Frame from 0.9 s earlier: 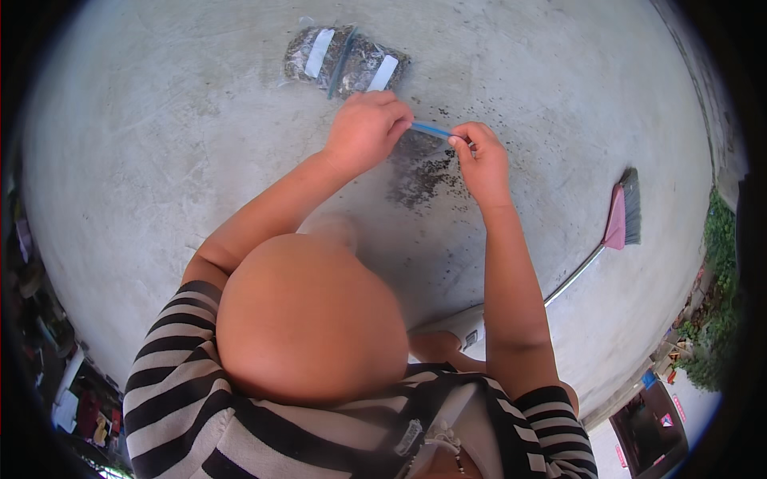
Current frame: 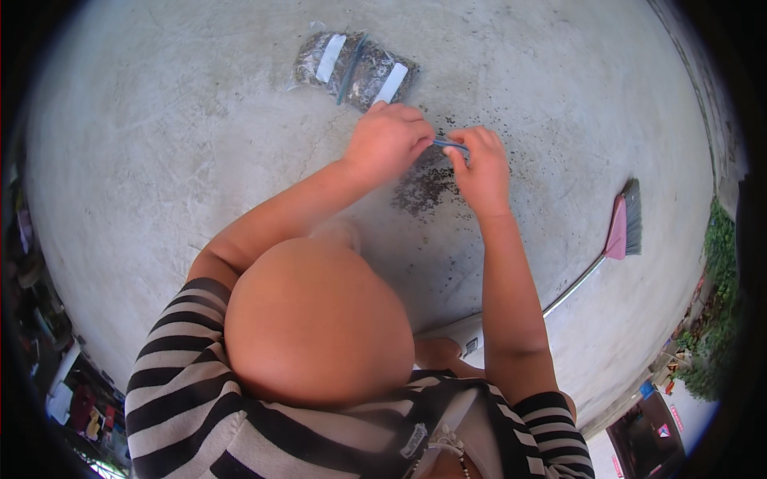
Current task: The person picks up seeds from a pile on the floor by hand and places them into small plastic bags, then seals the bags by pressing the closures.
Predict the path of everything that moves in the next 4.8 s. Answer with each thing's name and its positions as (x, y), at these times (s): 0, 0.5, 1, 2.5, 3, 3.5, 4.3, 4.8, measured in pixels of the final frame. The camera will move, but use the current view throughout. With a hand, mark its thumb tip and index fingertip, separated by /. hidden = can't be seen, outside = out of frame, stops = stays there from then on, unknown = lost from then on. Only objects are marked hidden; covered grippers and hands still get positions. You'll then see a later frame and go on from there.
small zip bag of seeds: (436, 153) (427, 158) (420, 154) (447, 128) (445, 123) (431, 119) (439, 132) (453, 107)
labeled zip bag of seeds: (325, 59) (325, 59) (325, 59) (332, 51) (306, 65) (375, 87) (389, 119) (427, 123)
left hand: (425, 140)/(425, 137) (418, 141)/(419, 138) (408, 131)/(410, 130) (343, 69)/(314, 26) (297, 67)/(300, 52) (363, 94)/(373, 72) (397, 119)/(386, 107) (408, 149)/(407, 109)
right hand: (452, 143)/(454, 141) (437, 140)/(439, 140) (432, 136)/(436, 135) (464, 130)/(467, 127) (461, 118)/(461, 120) (440, 109)/(442, 108) (456, 118)/(449, 118) (427, 122)/(446, 115)

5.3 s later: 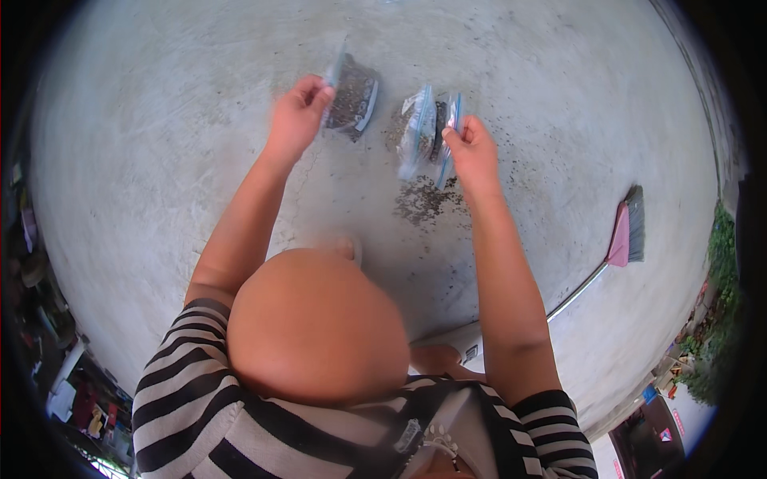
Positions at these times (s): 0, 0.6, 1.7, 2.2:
labeled zip bag of seeds: (349, 95) (373, 105) hidden (368, 353)
left hand: (331, 88)/(329, 91) (325, 113)/(325, 119) unknown
right hand: (442, 128)/(447, 129) (553, 194)/(549, 187) (599, 91)/(565, 84) (362, 9)/outside

